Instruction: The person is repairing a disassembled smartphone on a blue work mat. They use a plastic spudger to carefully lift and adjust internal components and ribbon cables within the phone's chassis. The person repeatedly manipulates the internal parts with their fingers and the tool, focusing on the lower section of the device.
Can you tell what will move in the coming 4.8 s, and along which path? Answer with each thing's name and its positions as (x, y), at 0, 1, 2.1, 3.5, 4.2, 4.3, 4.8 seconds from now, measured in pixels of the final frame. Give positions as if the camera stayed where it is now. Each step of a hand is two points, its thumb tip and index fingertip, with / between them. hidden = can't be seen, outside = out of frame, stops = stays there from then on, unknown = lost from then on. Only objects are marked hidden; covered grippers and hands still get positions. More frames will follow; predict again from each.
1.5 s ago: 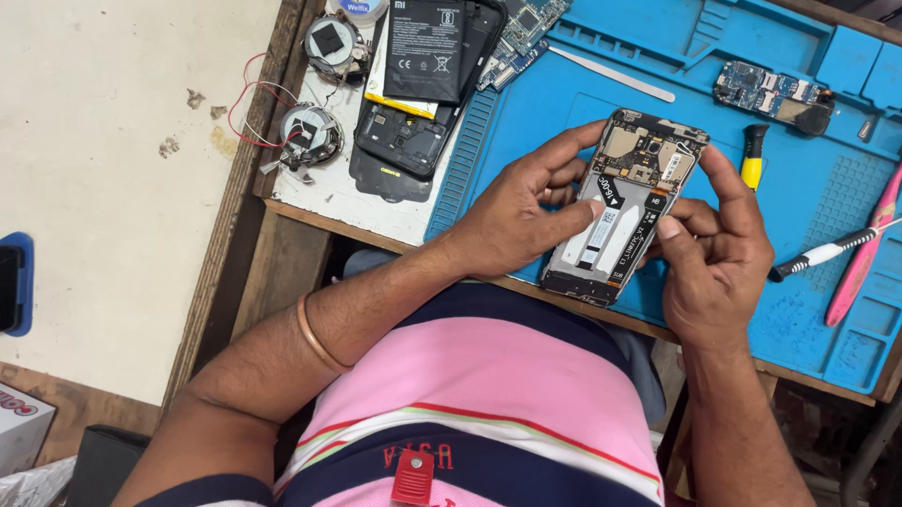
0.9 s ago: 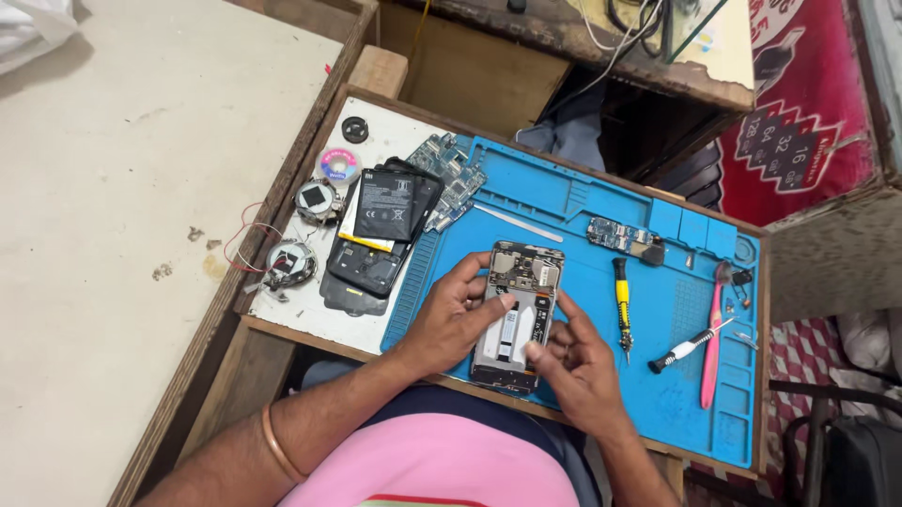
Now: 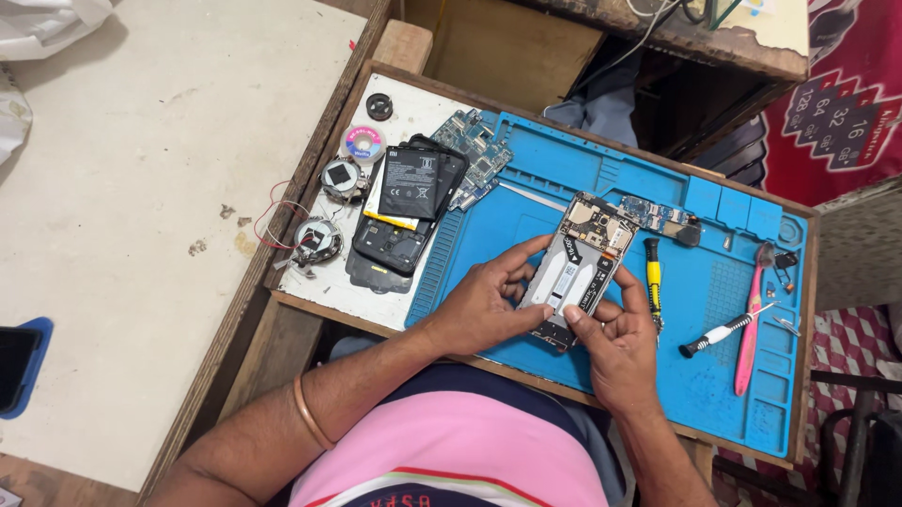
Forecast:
disassembled smartphone chassis: (578, 272) (573, 266) (559, 250) (568, 257) (582, 268) (584, 270) (590, 282)
left hand: (546, 314)/(553, 234) (549, 292)/(549, 235) (540, 281)/(531, 218) (544, 290)/(540, 228) (552, 303)/(556, 239) (553, 306)/(555, 243) (553, 312)/(566, 255)
right hand: (572, 310)/(598, 262) (564, 317)/(588, 260) (580, 295)/(574, 254) (559, 305)/(591, 248) (607, 285)/(599, 268) (606, 286)/(597, 269) (601, 294)/(595, 275)

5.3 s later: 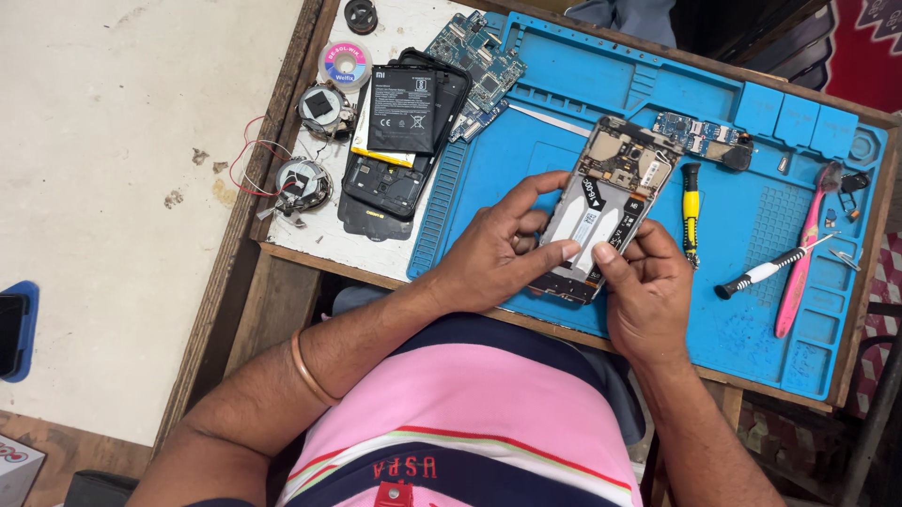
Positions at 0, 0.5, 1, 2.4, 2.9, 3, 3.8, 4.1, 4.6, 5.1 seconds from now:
disassembled smartphone chassis: (602, 210) (600, 215) (596, 213) (600, 212) (600, 213) (600, 214) (599, 215) (595, 220) (587, 235) (580, 256)
left hand: (573, 249)/(577, 172) (562, 236)/(571, 178) (554, 225)/(568, 173) (552, 250)/(567, 170) (551, 252)/(567, 173) (552, 251)/(567, 176) (555, 253)/(567, 180) (555, 251)/(568, 181) (559, 226)/(563, 223) (566, 227)/(543, 248)
right hand: (606, 249)/(608, 224) (602, 252)/(609, 215) (620, 245)/(614, 211) (630, 238)/(617, 208) (629, 239)/(619, 210) (628, 240)/(617, 211) (598, 251)/(616, 207) (591, 257)/(614, 207) (606, 248)/(607, 221) (625, 242)/(609, 226)

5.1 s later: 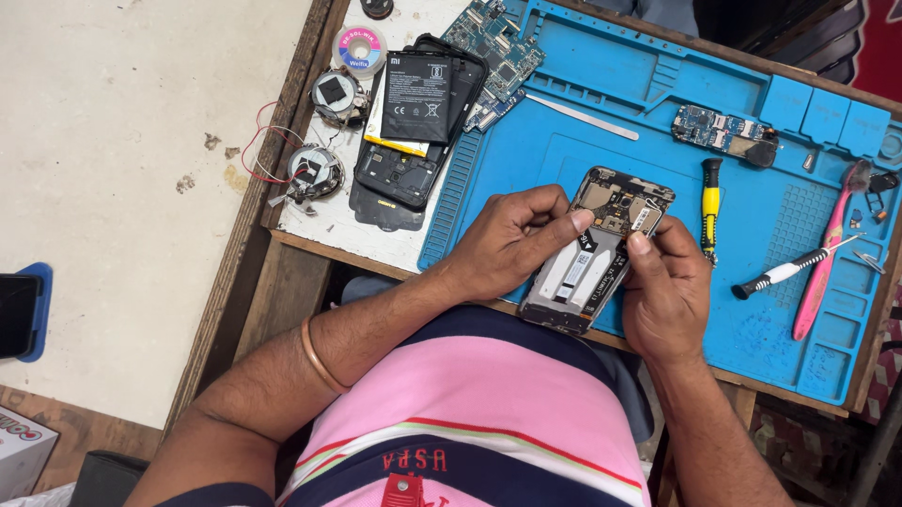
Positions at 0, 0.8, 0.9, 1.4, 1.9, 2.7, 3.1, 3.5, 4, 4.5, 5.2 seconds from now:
disassembled smartphone chassis: (596, 251) (587, 258) (586, 256) (585, 252) (601, 242) (608, 200) (624, 193) (628, 192) (631, 205) stops
left hand: (583, 221)/(558, 242) (575, 208)/(557, 241) (573, 205)/(558, 241) (568, 197)/(561, 240) (577, 210)/(588, 224) (563, 195)/(582, 193) (576, 219)/(591, 173) (584, 245)/(591, 173) (587, 256)/(596, 196) (587, 245)/(598, 189) (576, 241)/(597, 180)
right hand: (643, 237)/(626, 221) (659, 233)/(619, 219) (660, 233)/(619, 218) (659, 234)/(619, 218) (675, 226)/(643, 205) (649, 234)/(627, 207) (659, 228)/(641, 200) (657, 230)/(648, 202) (634, 237)/(653, 205) (626, 251)/(647, 203) (628, 256)/(648, 197)

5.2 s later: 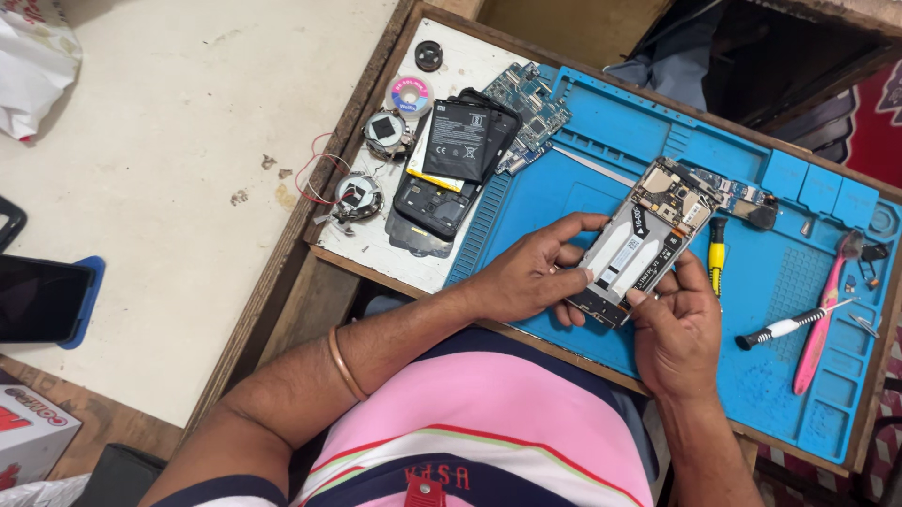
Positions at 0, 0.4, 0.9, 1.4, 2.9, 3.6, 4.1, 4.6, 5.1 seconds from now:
disassembled smartphone chassis: (641, 244) (647, 241) (610, 243) (614, 240) (616, 235) stops
left hand: (589, 276)/(607, 224) (589, 278)/(610, 222) (569, 270)/(587, 227) (573, 266)/(588, 221) (574, 260)/(586, 227) (571, 261)/(588, 221) stops
right hand: (634, 295)/(652, 243) (634, 290)/(656, 240) (610, 285)/(628, 232) (615, 282)/(633, 228) stops

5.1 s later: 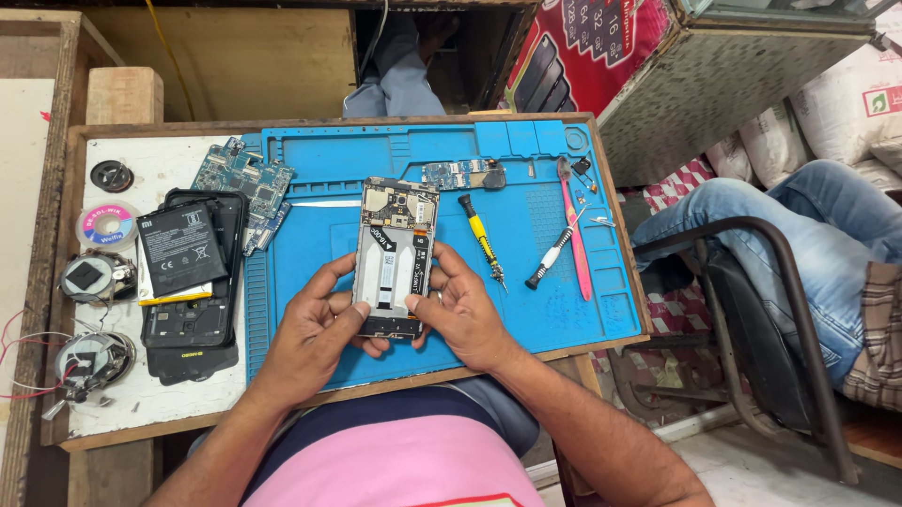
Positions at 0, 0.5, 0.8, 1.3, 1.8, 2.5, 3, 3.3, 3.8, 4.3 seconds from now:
left hand: (366, 304)/(369, 257) (366, 302)/(370, 257) (368, 299)/(369, 258) (367, 292)/(373, 267) (355, 285)/(366, 251) (361, 297)/(365, 289) (359, 295)/(359, 293) (359, 293)/(366, 283) stops

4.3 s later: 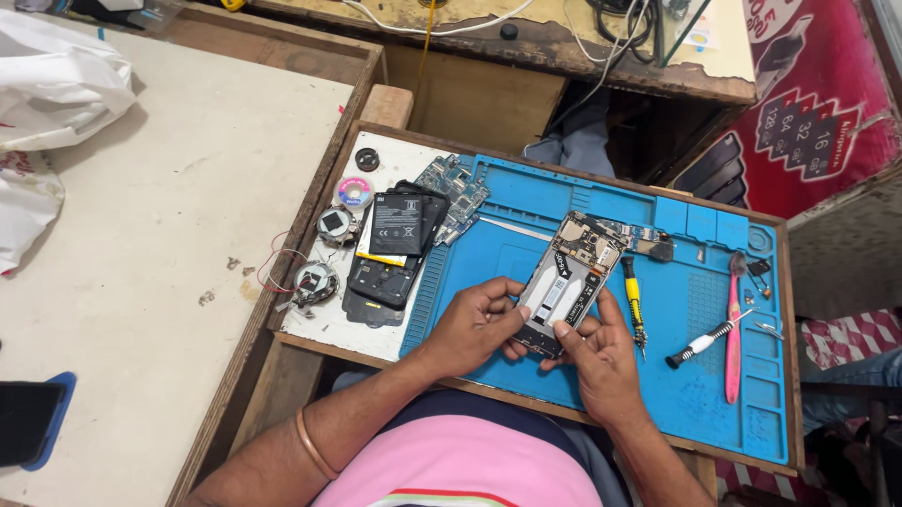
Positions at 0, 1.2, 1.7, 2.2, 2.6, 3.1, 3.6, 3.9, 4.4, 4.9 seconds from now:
disassembled smartphone chassis: (568, 284) (565, 284) (568, 286) (572, 288) (581, 289) (585, 292) (576, 289) stops
left hand: (528, 309)/(535, 301) (529, 309)/(541, 300) (529, 314)/(543, 303) (529, 315)/(549, 299) (532, 324)/(555, 302) (534, 336)/(554, 318) (533, 335)/(552, 315) (534, 337)/(552, 318) (532, 337)/(549, 320) (529, 321)/(547, 301)
right hand: (560, 325)/(576, 278) (560, 327)/(578, 277) (564, 325)/(579, 277) (578, 321)/(586, 275) (558, 328)/(590, 276) (553, 330)/(594, 274) (558, 325)/(580, 272) (555, 328)/(581, 274) (550, 335)/(581, 273) (557, 334)/(589, 269)

